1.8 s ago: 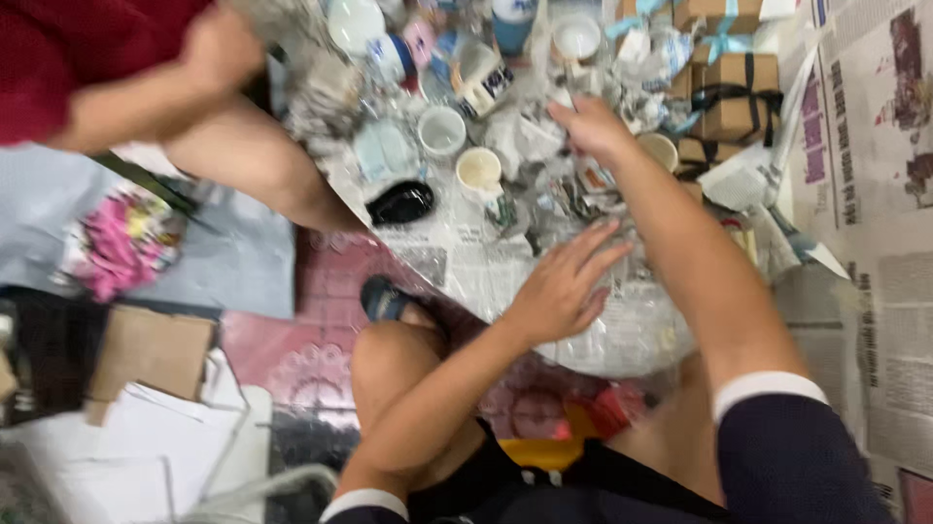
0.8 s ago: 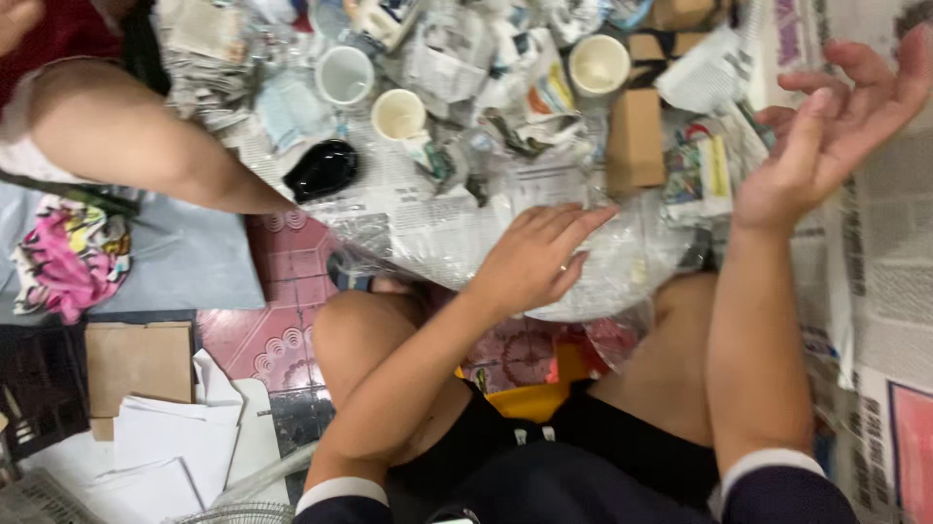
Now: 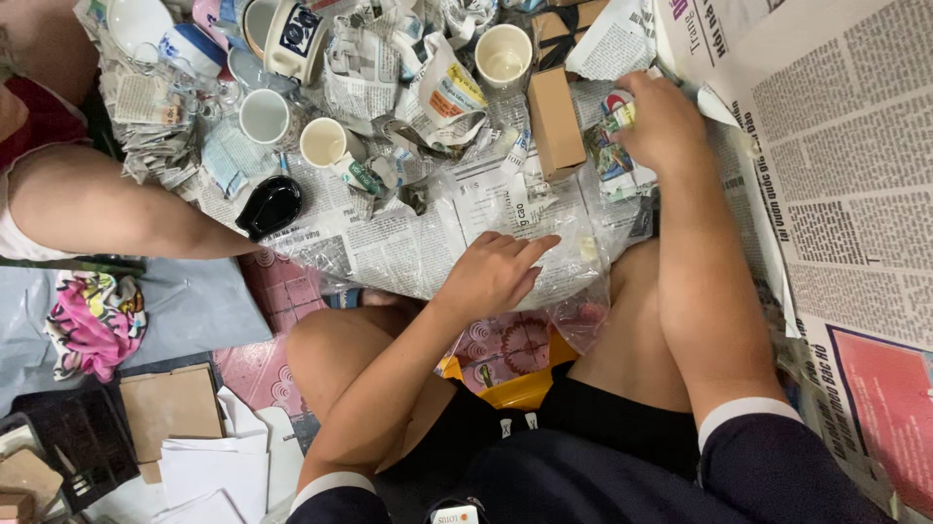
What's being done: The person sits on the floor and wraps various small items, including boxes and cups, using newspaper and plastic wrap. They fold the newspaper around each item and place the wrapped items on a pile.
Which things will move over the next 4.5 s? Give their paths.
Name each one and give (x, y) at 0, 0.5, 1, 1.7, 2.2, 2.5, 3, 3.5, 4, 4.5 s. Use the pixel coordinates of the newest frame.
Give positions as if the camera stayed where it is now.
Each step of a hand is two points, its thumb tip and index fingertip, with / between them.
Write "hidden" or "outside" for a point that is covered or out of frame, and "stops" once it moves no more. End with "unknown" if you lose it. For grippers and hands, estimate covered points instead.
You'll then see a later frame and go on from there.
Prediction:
newspaper sheet with green photo and red headline: (618, 146) (616, 121) (615, 143) (506, 186) (407, 283) (422, 293) (437, 201) (425, 236) (445, 234) (450, 250)
left hand: (532, 272)/(553, 237) (524, 280)/(536, 258) (520, 282)/(528, 260) (451, 277)/(428, 224) (417, 281)/(402, 291) (405, 274)/(407, 291) (377, 258)/(347, 292) (451, 291)/(426, 280) (381, 248)/(383, 257) (365, 233)/(362, 219)
right hand: (614, 137)/(623, 83) (627, 87)/(641, 46) (607, 133)/(611, 101) (542, 120)/(555, 103) (443, 286)/(428, 240) (440, 287)/(439, 273) (547, 163)/(531, 171) (481, 241)/(476, 254) (529, 167)/(510, 173) (511, 247)/(505, 186)

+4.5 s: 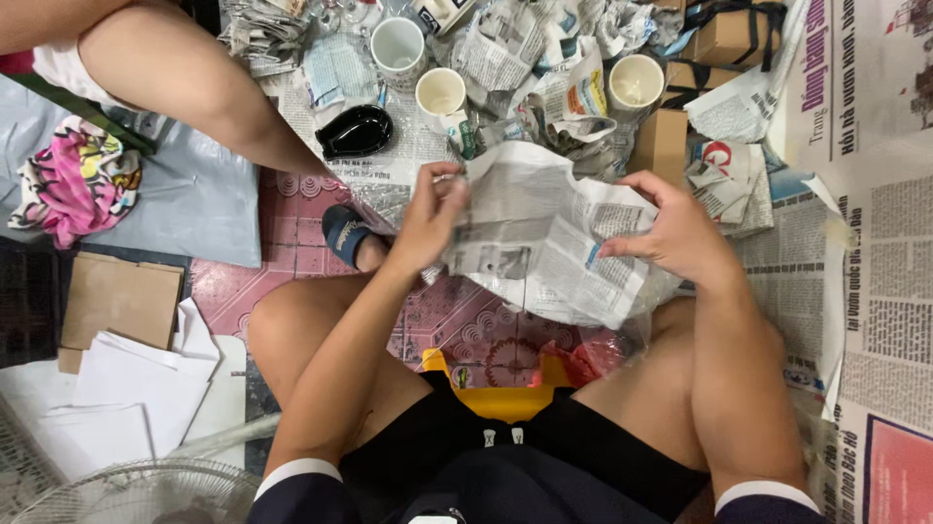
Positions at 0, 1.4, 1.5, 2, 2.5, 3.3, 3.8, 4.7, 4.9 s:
newspaper sheet with green photo and red headline: (542, 233) (524, 243) (526, 242) (526, 235) (526, 230) (519, 236) stops
glossy black ceramic dish: (356, 132) (356, 132) (356, 132) (356, 132) (356, 132) (356, 132) (356, 130) (513, 217) (525, 227)
left hand: (460, 188)/(456, 176) (488, 237)/(486, 229) (501, 253)/(500, 233) (525, 261)/(518, 220) (520, 253)/(505, 201) (456, 195)/(442, 193) (394, 154)/(377, 152) (504, 254)/(510, 243) (510, 260)/(528, 253)
right hand: (600, 250)/(612, 194) (579, 215)/(578, 170) (589, 212)/(590, 161) (530, 215)/(537, 194) (524, 215)/(539, 166) (479, 265)/(487, 246) (482, 278)/(487, 255) (521, 212)/(517, 205) (557, 178)/(552, 183)

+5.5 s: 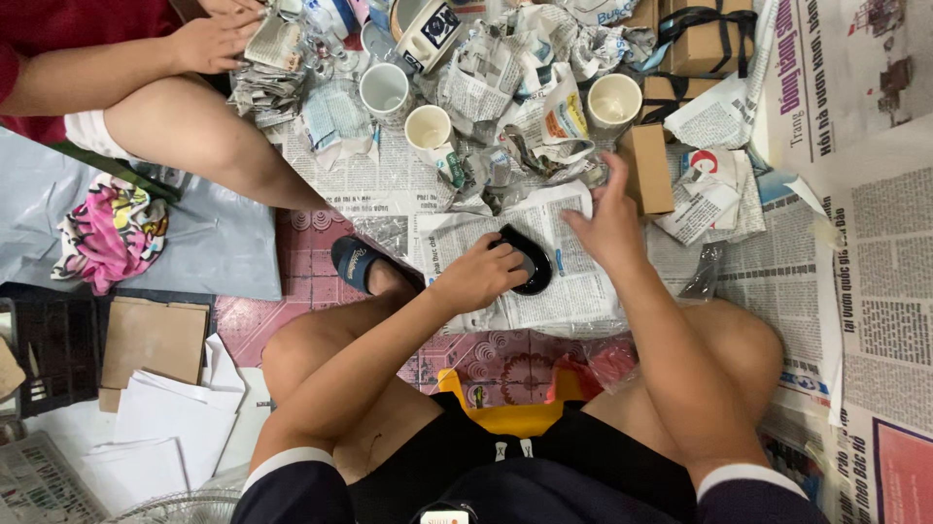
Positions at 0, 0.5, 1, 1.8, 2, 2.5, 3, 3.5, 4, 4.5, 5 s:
newspaper sheet with green photo and red headline: (528, 262) (492, 262) (483, 269) (504, 272) (516, 264) (522, 264) (497, 274) (494, 276) (504, 280) (500, 278) (505, 266)
left hand: (506, 281)/(519, 278) (506, 284)/(515, 278) (436, 225)/(414, 212) (502, 260)/(499, 258) (512, 264)/(509, 257) (510, 266)/(499, 259) (506, 268)/(501, 261) (486, 268)/(504, 256) (489, 276)/(499, 265) (504, 265)/(495, 258) (507, 258)/(498, 250)
right hand: (563, 214)/(608, 154) (527, 258)/(526, 251) (505, 294)/(506, 260) (512, 302)/(520, 287) (514, 299)/(522, 282) (555, 302)/(560, 292) (510, 260)/(514, 267) (542, 290)/(514, 273) (538, 302)/(517, 271) (533, 314)/(517, 258) (524, 322)/(510, 253)

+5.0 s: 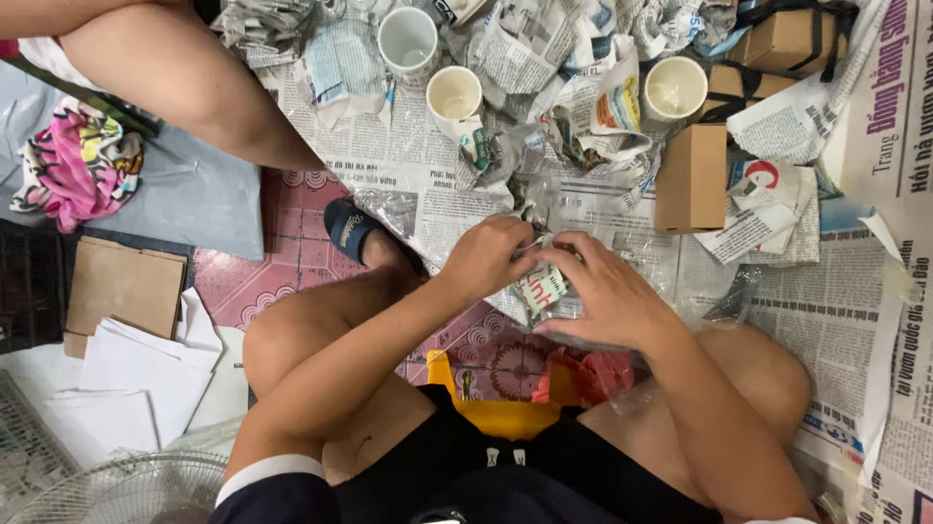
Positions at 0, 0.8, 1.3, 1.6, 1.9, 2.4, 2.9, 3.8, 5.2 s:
newspaper sheet with green photo and red headline: (538, 279) (548, 271) (544, 280) (539, 280) (542, 258) (567, 228) (553, 260) (540, 260) outside
left hand: (531, 257)/(522, 246) (535, 294)/(541, 263) (530, 266)/(529, 256) (530, 261)/(528, 252) (528, 264)/(530, 258) (496, 228)/(498, 196) (530, 290)/(512, 203) (515, 284)/(517, 242) (605, 295)/(635, 262)
right hand: (543, 333)/(538, 255) (566, 260)/(569, 242) (557, 314)/(545, 256) (550, 322)/(542, 272) (550, 288)/(541, 275) (591, 261)/(584, 237) (595, 289)/(593, 279) (605, 249)/(590, 224) (817, 164)/(848, 135)

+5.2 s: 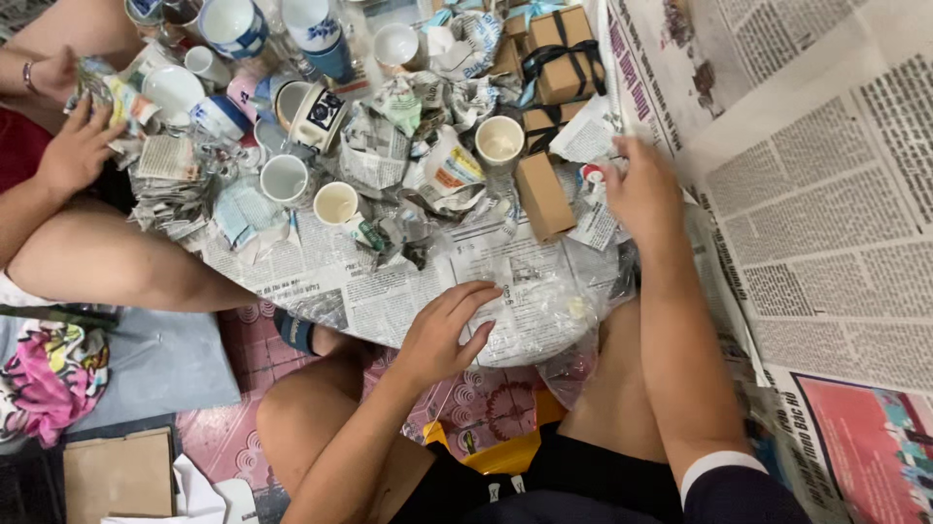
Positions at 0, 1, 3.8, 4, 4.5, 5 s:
newspaper sheet with blue headline: (598, 221) (591, 227) (473, 314) (480, 320) (458, 315) (441, 295)
left hand: (490, 324)/(497, 290) (487, 338)/(501, 312) (461, 330)/(455, 319) (462, 337)/(454, 331) (444, 331)/(437, 324) (439, 349)/(418, 344)
right hand: (608, 166)/(618, 139) (587, 216)/(598, 204) outside outside (537, 384)/(406, 463) (453, 317)/(448, 271)

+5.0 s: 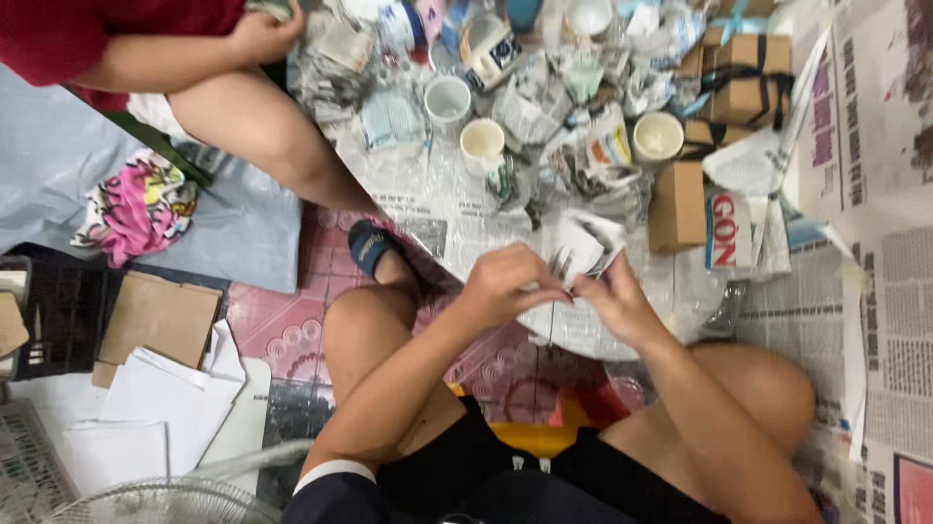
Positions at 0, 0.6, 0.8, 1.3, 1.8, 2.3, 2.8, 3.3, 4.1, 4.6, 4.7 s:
newspaper sheet with blue headline: (583, 247) (562, 224) (570, 232) (579, 201) (543, 276) (516, 285) (518, 292) (547, 251) (579, 250) (626, 293) (626, 290)
left hand: (565, 296)/(548, 284) (506, 211)/(501, 210) (510, 217)/(506, 191) (503, 217)/(507, 214) (556, 277)/(526, 281) (542, 259)/(516, 271) (557, 267)/(534, 273) (511, 231)/(484, 242) (505, 224)/(499, 216) (516, 281)/(518, 269) (519, 280)/(520, 267)
right hand: (582, 273)/(586, 232) (613, 242)/(604, 236) (609, 245)/(605, 236) (674, 202)/(649, 196) (518, 317)/(550, 254) (552, 274)/(553, 263) (523, 309)/(547, 267) (604, 236)/(607, 222) (658, 226)/(668, 220) (783, 289)/(777, 290) (772, 279)/(768, 281)

